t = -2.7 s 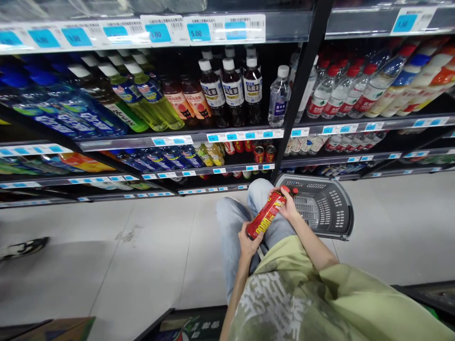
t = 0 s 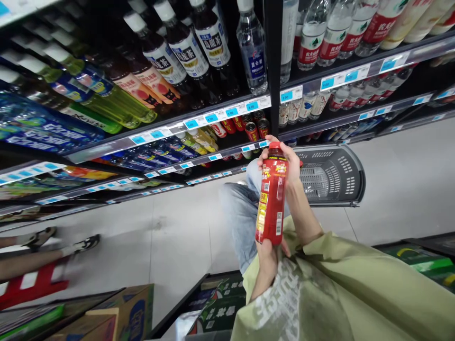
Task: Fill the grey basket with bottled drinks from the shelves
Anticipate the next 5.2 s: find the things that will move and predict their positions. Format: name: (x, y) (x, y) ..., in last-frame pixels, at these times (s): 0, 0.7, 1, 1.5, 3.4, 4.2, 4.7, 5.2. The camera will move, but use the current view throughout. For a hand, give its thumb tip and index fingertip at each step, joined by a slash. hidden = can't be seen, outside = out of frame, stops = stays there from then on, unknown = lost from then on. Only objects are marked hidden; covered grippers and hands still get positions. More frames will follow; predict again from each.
red herbal tea bottle: (272, 194) (273, 198) (257, 201) (295, 161) (308, 163) (304, 167) stops
left hand: (266, 239)/(281, 244) (255, 238)/(284, 234) (226, 231)/(257, 232) (246, 205)/(247, 204) (216, 203)/(221, 198) (227, 192)/(214, 190) stops
right hand: (281, 136)/(266, 136) (278, 137)/(264, 142) (262, 158)/(265, 162) (305, 137)/(310, 145) (308, 163)/(310, 162) (274, 144)/(275, 143) (244, 168)/(239, 166) (202, 97)/(214, 55)

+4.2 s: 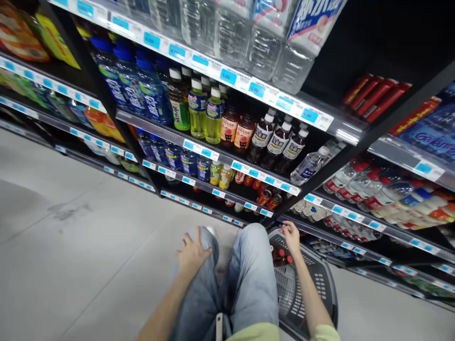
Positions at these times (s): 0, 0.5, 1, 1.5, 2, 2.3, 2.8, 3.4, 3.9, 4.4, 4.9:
oolong tea bottle with white cap: (291, 152) (291, 152) (291, 152) (292, 153) (299, 187) (267, 236) (262, 240) (257, 241) (258, 246) (263, 255) (264, 255)
left hand: (212, 241)/(201, 228) (208, 239)/(200, 228) (208, 237)/(199, 228) (206, 238)/(199, 228) (204, 238)/(199, 228) (210, 237)/(201, 228) (215, 238)/(203, 227) (236, 267)/(242, 245) (249, 271)/(243, 248) (253, 289)/(249, 264) (255, 293)/(250, 263)
right hand: (284, 224)/(283, 223) (247, 228)/(243, 222) (272, 167)/(296, 157) (275, 163)/(290, 159) (273, 182)/(276, 183) (252, 244)/(256, 237) (259, 241)/(259, 238) (251, 243)/(259, 237) (253, 245)/(261, 239) (283, 240)/(262, 238) (282, 238)/(267, 232)

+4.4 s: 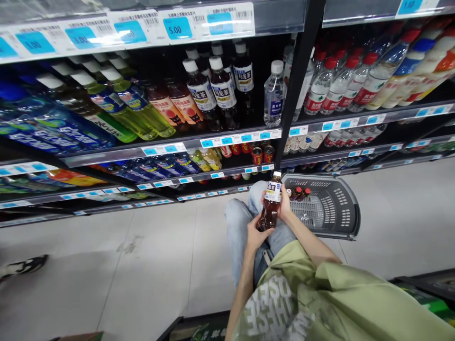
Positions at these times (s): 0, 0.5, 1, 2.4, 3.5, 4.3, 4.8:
left hand: (274, 228)/(265, 213) (277, 229)/(265, 213) (267, 221)/(258, 210) (267, 226)/(262, 214) unknown
right hand: (281, 183)/(265, 190) (281, 182)/(266, 184) (272, 186)/(267, 186) (275, 185)/(274, 185) (275, 185)/(275, 186) (272, 186)/(271, 187) (272, 186)/(270, 187)

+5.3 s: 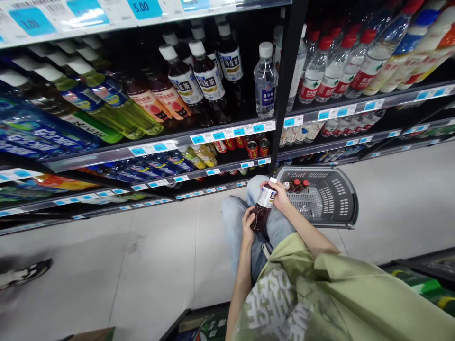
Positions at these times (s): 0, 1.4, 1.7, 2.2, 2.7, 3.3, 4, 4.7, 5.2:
oolong tea bottle with white cap: (264, 205) (265, 208) (265, 210) (302, 198) (304, 199) (286, 196) (308, 195) (315, 186) (313, 184)
left hand: (255, 213)/(256, 208) (255, 219)/(259, 216) (250, 218)/(257, 216) (257, 210)/(262, 213) (266, 208)/(263, 214) stops
right hand: (268, 182)/(268, 183) (265, 183)/(269, 186) (269, 188)/(275, 192) (324, 185)/(327, 190) (308, 194)/(310, 194) (286, 196)/(287, 195) (309, 195)/(311, 195) (314, 185)/(315, 184) (313, 186)/(317, 184)

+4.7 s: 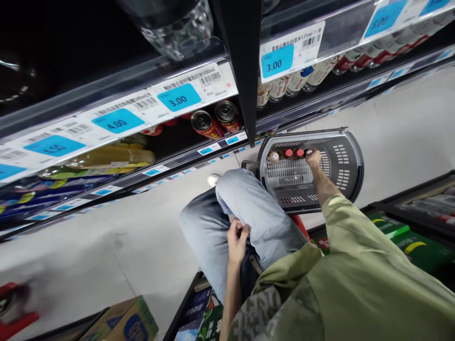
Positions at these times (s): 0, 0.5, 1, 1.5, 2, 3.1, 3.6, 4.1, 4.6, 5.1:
oolong tea bottle with white cap: (308, 154) (308, 158) (309, 170) (312, 187) stops
oolong tea bottle with white cap: hidden hidden hidden hidden hidden hidden (221, 234) (229, 219) (244, 192) (227, 204)
left hand: (247, 224)/(242, 231) (248, 226)/(245, 233) (250, 239)/(250, 239) (247, 239)/(249, 238) (151, 265)/(155, 251) unknown
right hand: (307, 153)/(308, 151) (308, 161)/(312, 156) (275, 170)/(271, 161) (223, 213)/(213, 191) (222, 208)/(217, 187) (221, 201)/(213, 183) (228, 239)/(218, 216) (225, 281)/(221, 253) (230, 255)/(229, 228) (229, 257)/(228, 232)

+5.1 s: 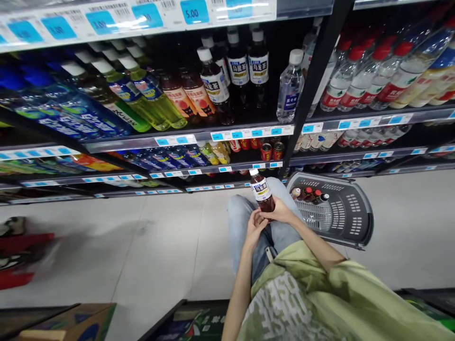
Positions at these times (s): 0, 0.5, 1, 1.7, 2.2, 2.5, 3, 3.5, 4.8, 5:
oolong tea bottle with white cap: (262, 193) (263, 191) (271, 197) (272, 196) (278, 197) (277, 198) (280, 199) (282, 198) (277, 200) (278, 199)
left hand: (267, 220)/(261, 211) (268, 220)/(261, 211) (273, 224)/(261, 212) (271, 222)/(265, 212) (267, 218)/(269, 210) (273, 223)/(267, 212) (271, 223)/(272, 213) (274, 226)/(273, 215) stops
right hand: (260, 213)/(262, 202) (259, 212)/(262, 201) (263, 205)/(264, 197) (269, 200)/(266, 195) (276, 193)/(271, 190) (278, 188)/(271, 191) (288, 183)/(274, 190) (290, 182)/(277, 187) (281, 187)/(277, 185) (278, 189)/(278, 184)

